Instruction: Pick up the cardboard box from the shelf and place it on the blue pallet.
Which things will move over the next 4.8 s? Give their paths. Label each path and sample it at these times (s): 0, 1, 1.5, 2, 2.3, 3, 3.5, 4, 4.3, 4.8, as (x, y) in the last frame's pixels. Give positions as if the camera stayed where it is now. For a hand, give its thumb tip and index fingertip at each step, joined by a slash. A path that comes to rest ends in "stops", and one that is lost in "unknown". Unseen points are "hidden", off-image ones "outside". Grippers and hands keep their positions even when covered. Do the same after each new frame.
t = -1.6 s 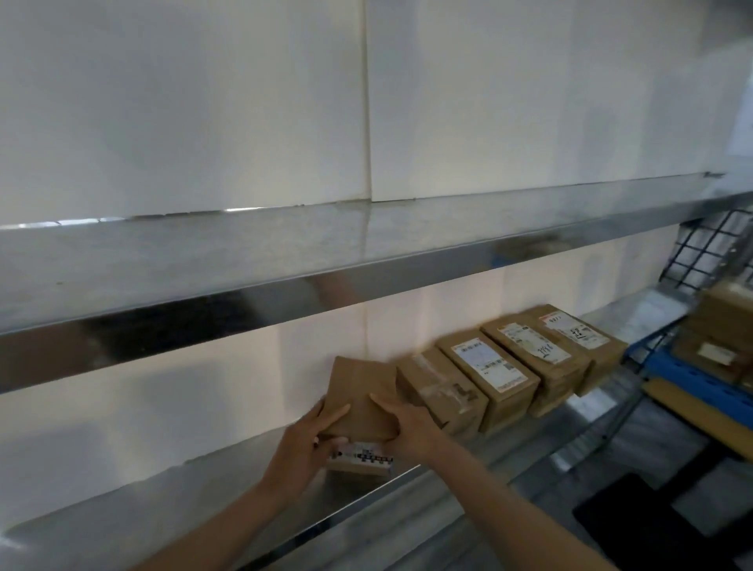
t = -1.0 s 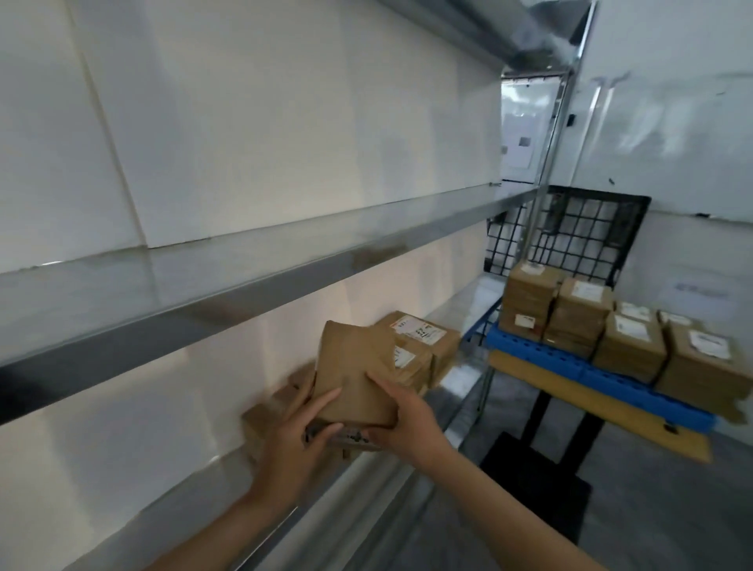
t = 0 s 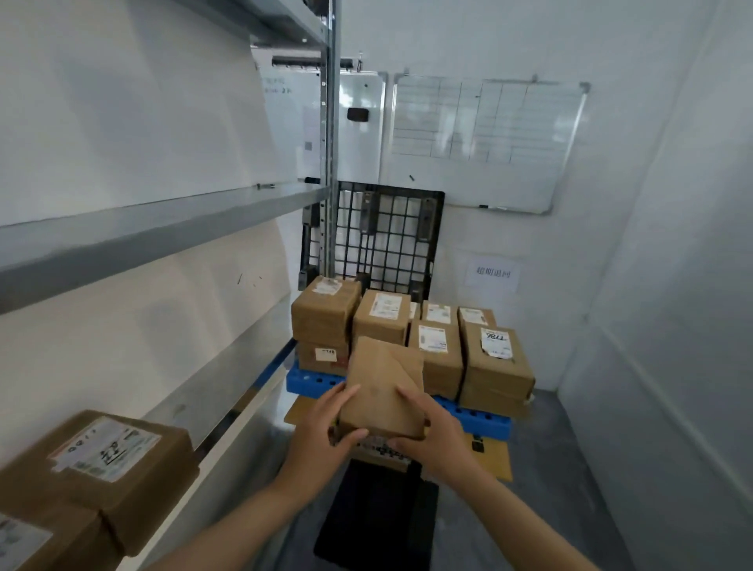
small plain cardboard box: (384, 398) (432, 264) (414, 266) (407, 291) stops
left hand: (368, 427)/(359, 381) (424, 267)/(422, 254) (407, 266)/(404, 255) (401, 290)/(400, 279) (404, 289)/(403, 278) (397, 285)/(393, 271) (354, 317)/(338, 301) (188, 443)/(151, 417) outside unknown
right hand: (389, 438)/(397, 379) (433, 274)/(440, 256) (425, 267)/(420, 259) (417, 292)/(413, 286) (416, 292)/(418, 285) (420, 283)/(420, 267) (387, 304)/(379, 289) (269, 375)/(250, 347) outside/(45, 530) outside

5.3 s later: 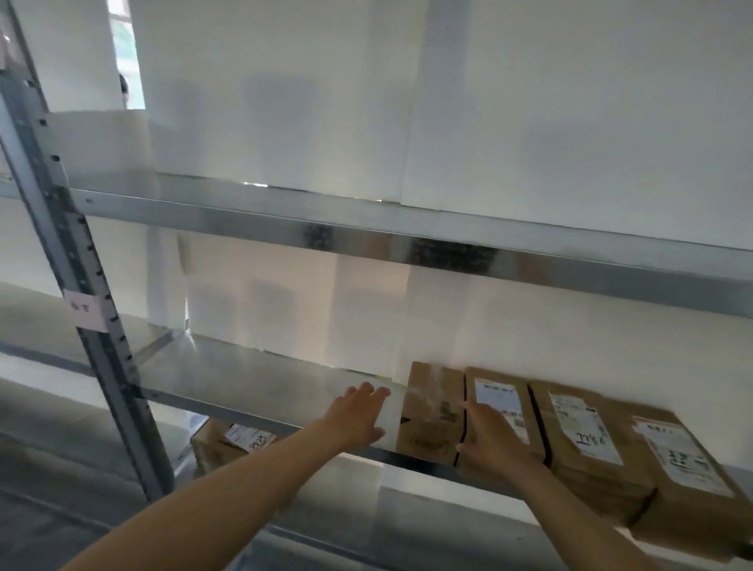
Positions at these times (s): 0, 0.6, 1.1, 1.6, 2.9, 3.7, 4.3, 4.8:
small cardboard box with clear tape: (432, 411) (431, 404) (412, 400) (405, 398) outside hidden hidden hidden
left hand: (384, 426)/(390, 384) (411, 416)/(422, 387) (395, 415)/(407, 392) (392, 406)/(405, 386) outside unknown
right hand: (454, 446)/(453, 400) (440, 430)/(440, 397) (408, 429)/(428, 390) (396, 420)/(420, 387) outside unknown

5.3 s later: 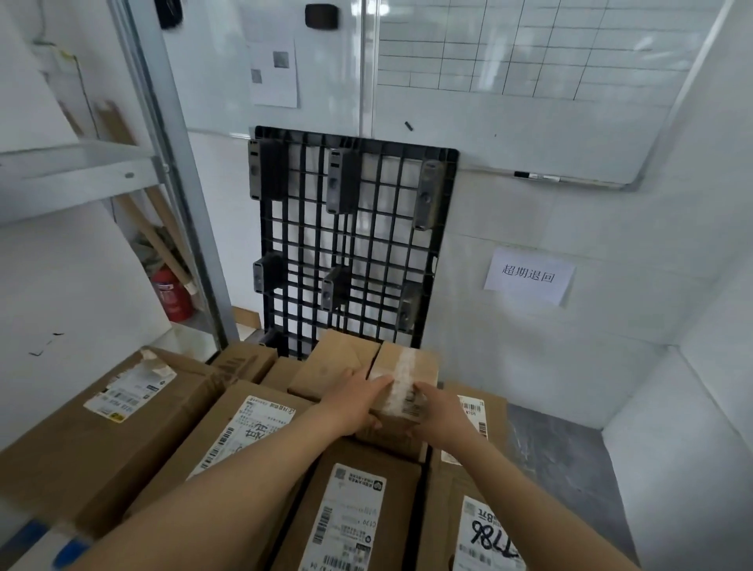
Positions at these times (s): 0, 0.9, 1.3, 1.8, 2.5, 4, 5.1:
left hand: (382, 419)/(393, 370) outside unknown
right hand: (408, 425)/(412, 383) (121, 449)/(105, 399) outside unknown

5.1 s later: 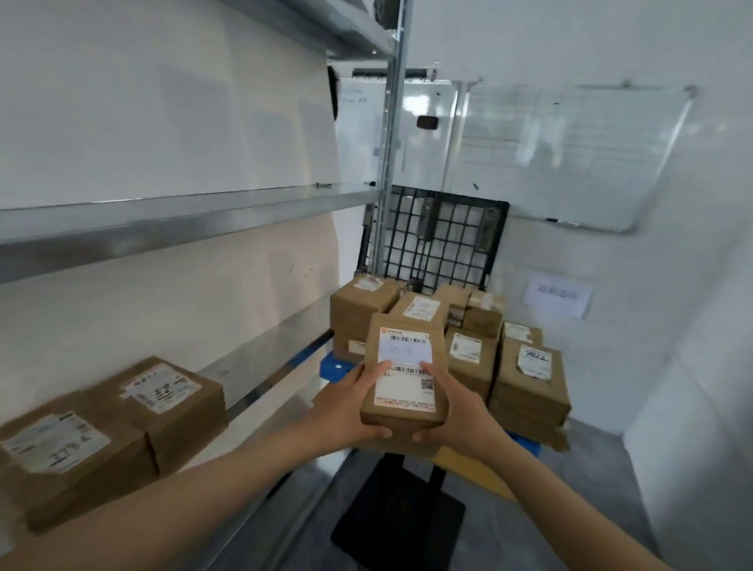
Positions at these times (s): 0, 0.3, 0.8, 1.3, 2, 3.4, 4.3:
cardboard box with bluish-white label: (405, 377) (499, 377) (545, 315) (556, 295) (530, 309) (522, 311) (522, 311)
left hand: (397, 429)/(391, 352) (489, 421)/(487, 355) (531, 344)/(535, 301) (547, 320)/(548, 287) (522, 328)/(520, 301) (378, 314)/(361, 296) (98, 519)/(50, 490)
right hand: (410, 435)/(421, 357) (503, 427)/(514, 362) (543, 346)/(558, 307) (561, 320)/(568, 291) (532, 329)/(536, 306) (412, 303)/(403, 280) (219, 447)/(186, 395)

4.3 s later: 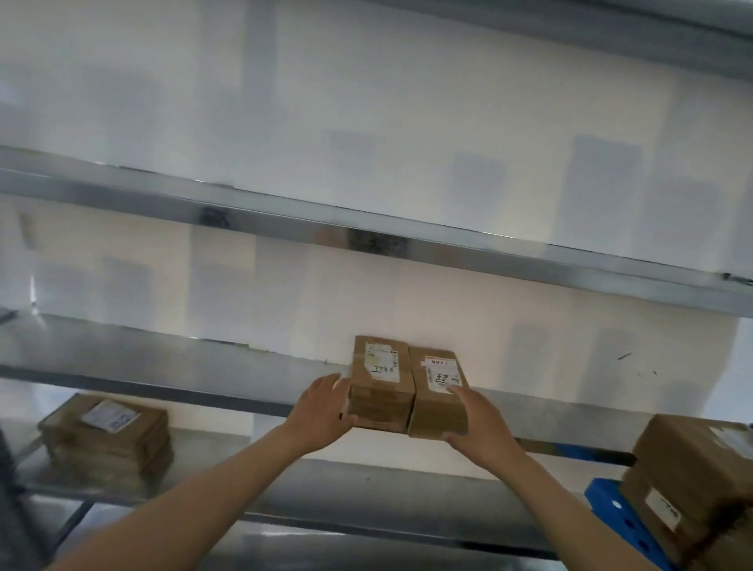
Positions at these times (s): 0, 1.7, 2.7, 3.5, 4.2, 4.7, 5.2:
cardboard box with torn label marked 7786: (381, 381) (359, 376) (377, 335) (688, 506) outside outside outside
left hand: (362, 409)/(359, 375) (343, 379)/(356, 362) (350, 360)/(373, 307) (631, 534)/(661, 481) outside outside outside
right hand: (436, 437)/(442, 384) (348, 395)/(376, 358) (353, 362)/(394, 328) (639, 542)/(738, 504) outside outside outside

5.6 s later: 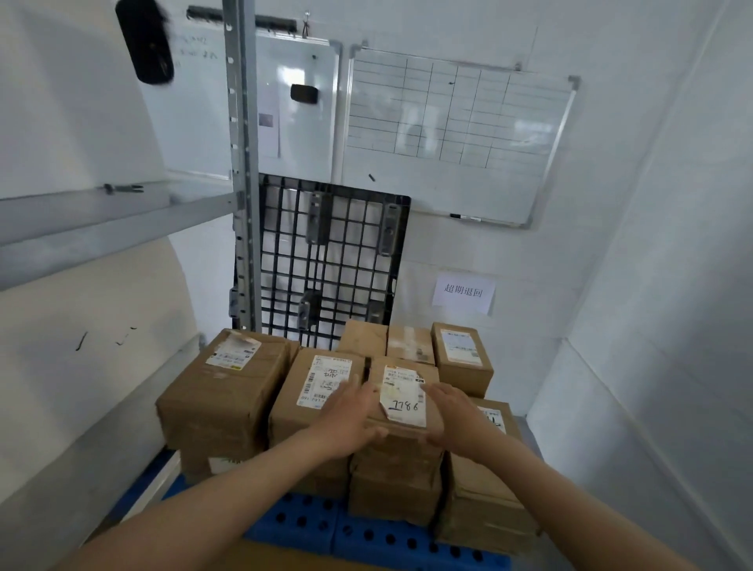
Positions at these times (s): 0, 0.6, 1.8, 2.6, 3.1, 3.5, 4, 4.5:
cardboard box with label marked 1100: outside outside outside outside outside outside (592, 508) (525, 417)
left hand: (391, 427)/(384, 382) outside/(210, 525) outside unknown
right hand: (419, 434)/(420, 376) (352, 524)/(353, 458) outside unknown

